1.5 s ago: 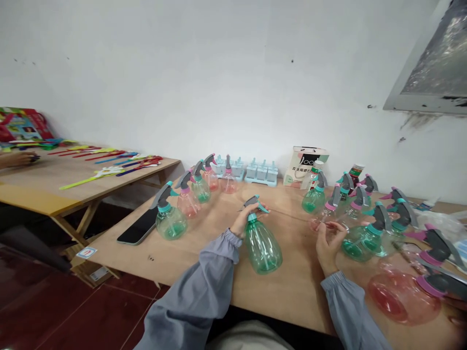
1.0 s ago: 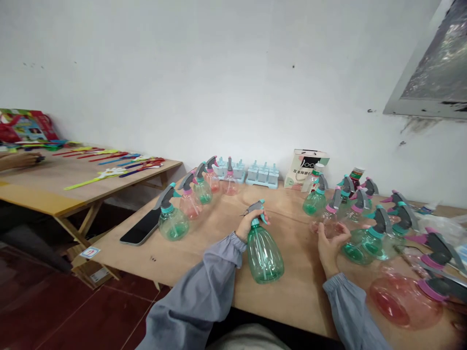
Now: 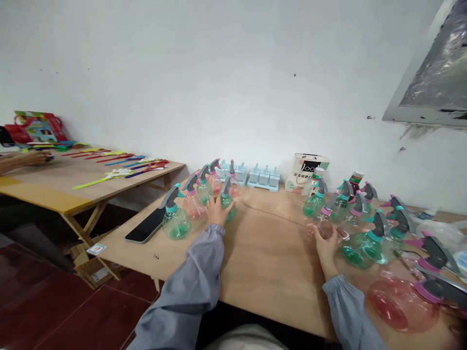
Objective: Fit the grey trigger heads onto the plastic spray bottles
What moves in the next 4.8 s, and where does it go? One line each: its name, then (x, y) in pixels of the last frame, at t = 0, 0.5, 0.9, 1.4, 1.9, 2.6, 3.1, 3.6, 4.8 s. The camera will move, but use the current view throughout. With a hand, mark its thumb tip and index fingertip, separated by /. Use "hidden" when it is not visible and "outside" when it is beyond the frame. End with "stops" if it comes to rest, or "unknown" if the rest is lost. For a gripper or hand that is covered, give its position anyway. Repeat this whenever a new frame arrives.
green spray bottle: (226, 203) (225, 193) stops
pink spray bottle: (324, 226) (292, 229) (273, 229) (254, 229) (254, 226) (254, 237) (256, 226) (215, 211) (217, 208)
green spray bottle: (314, 202) (314, 202) (314, 202) (315, 201) (299, 219) (299, 220) (299, 220) (296, 220) (268, 234)
left hand: (233, 201)/(223, 195) (241, 195)/(227, 187) (283, 219)/(276, 201) (255, 210)/(260, 201) (241, 189)/(244, 194) (257, 191)/(262, 203) (252, 194)/(255, 204) (224, 193)/(219, 185) (278, 220)/(268, 200)
right hand: (311, 225)/(330, 226) (284, 238)/(299, 232) (263, 243)/(276, 229) (305, 198)/(324, 197) (293, 223)/(309, 213) (293, 225)/(308, 213) (292, 225)/(308, 212) (287, 227)/(306, 214) (315, 273)/(333, 255)

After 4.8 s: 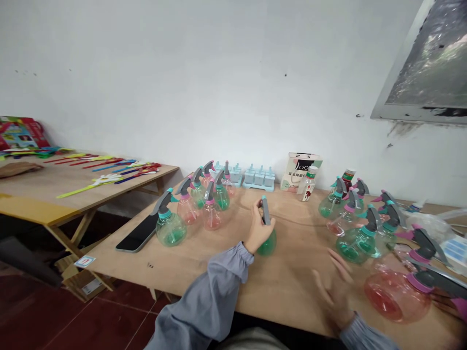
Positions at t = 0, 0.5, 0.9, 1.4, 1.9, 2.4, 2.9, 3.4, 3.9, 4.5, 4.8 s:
green spray bottle: (266, 234) (261, 237) (268, 233) (263, 235) (269, 232) (269, 236) (236, 244) (198, 232) stops
pink spray bottle: (400, 293) (348, 260) (319, 241) (295, 225) (297, 225) (297, 227) (297, 228) (294, 227) (287, 229) (268, 241) (268, 243)
left hand: (275, 220)/(265, 200) (263, 212)/(261, 206) (264, 203)/(267, 197) (264, 190)/(265, 198) (260, 187)/(262, 197) (268, 195)/(270, 200) (252, 216)/(251, 210) (204, 211)/(176, 206) (227, 225)/(202, 207) (277, 220)/(270, 203) (273, 223)/(267, 200)

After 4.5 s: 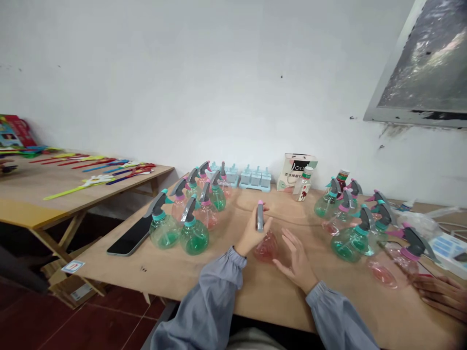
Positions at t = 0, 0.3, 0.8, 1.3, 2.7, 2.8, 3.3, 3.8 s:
pink spray bottle: (264, 242) (264, 244) (261, 246) (260, 245) (260, 235) (261, 235) (254, 237) (250, 229)
green spray bottle: (352, 241) (352, 241) (352, 240) (309, 243) (294, 234) stops
left hand: (274, 221)/(266, 204) (269, 224)/(263, 201) (269, 230)/(267, 207) (260, 221)/(260, 205) (251, 207)/(251, 203) (250, 208)/(250, 207) (241, 205)/(243, 208) (229, 204)/(233, 208)
right hand: (276, 258)/(279, 237) (346, 263)/(330, 246) (353, 230)/(381, 223) (305, 235)/(316, 226) (290, 223)/(296, 224) stops

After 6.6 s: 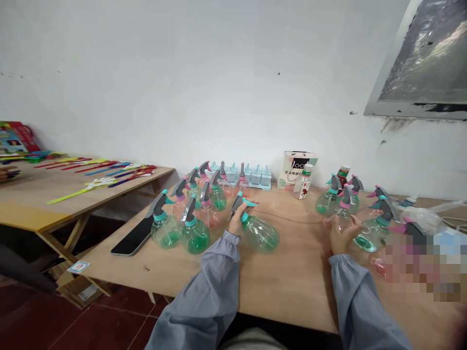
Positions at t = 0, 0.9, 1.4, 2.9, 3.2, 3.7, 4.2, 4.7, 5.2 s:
green spray bottle: (258, 231) (256, 240) (237, 221) (238, 197) stops
pink spray bottle: (341, 220) (339, 218) (331, 216) (272, 237) (259, 242) (255, 241) (257, 240) (256, 245) (252, 233)
green spray bottle: (328, 200) (328, 200) (328, 200) (328, 200) (327, 200) (324, 204) (303, 222) stops
left hand: (245, 202)/(249, 207) (248, 206)/(253, 208) (244, 199)/(243, 200) (278, 225)/(266, 201) (263, 219)/(264, 210) (261, 211)/(262, 204) (255, 206)/(255, 211) (261, 212)/(261, 216) (249, 204)/(250, 212)
right hand: (334, 218)/(352, 212) (326, 217)/(350, 213) (318, 218)/(336, 215) (271, 246)/(283, 227) (322, 198)/(340, 198) (319, 203)/(336, 203) (301, 227)/(313, 217) stops

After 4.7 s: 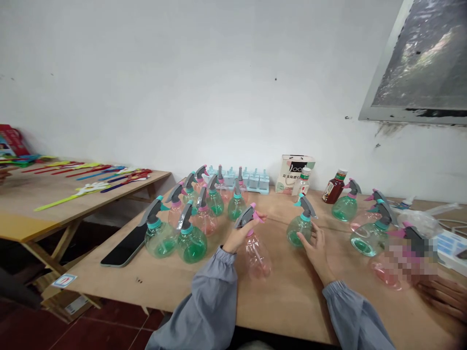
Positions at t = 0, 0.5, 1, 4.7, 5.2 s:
pink spray bottle: (256, 253) (252, 240) (234, 231) (237, 222) (237, 222)
green spray bottle: (301, 227) (301, 227) (301, 227) (265, 259) (262, 261)
pink spray bottle: (393, 265) (393, 265) (393, 265) hidden (303, 228)
left hand: (260, 218)/(260, 221) (248, 209)/(249, 218) (247, 211)/(242, 204) (269, 216)/(270, 226) (267, 218)/(267, 229)

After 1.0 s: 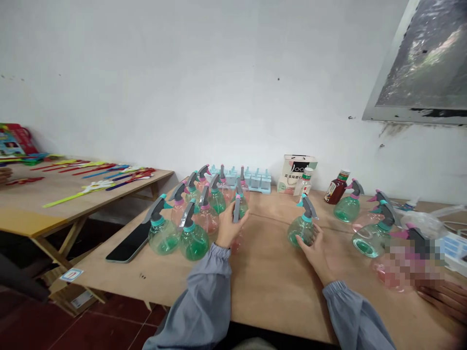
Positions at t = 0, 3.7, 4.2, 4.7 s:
pink spray bottle: (236, 230) (238, 221) stops
green spray bottle: (302, 227) (266, 259) (263, 261) (225, 251)
pink spray bottle: (397, 267) hidden (305, 228) (303, 231)
left hand: (248, 211)/(243, 204) (270, 216)/(271, 226) (268, 218)/(268, 229) (244, 228)/(236, 219)

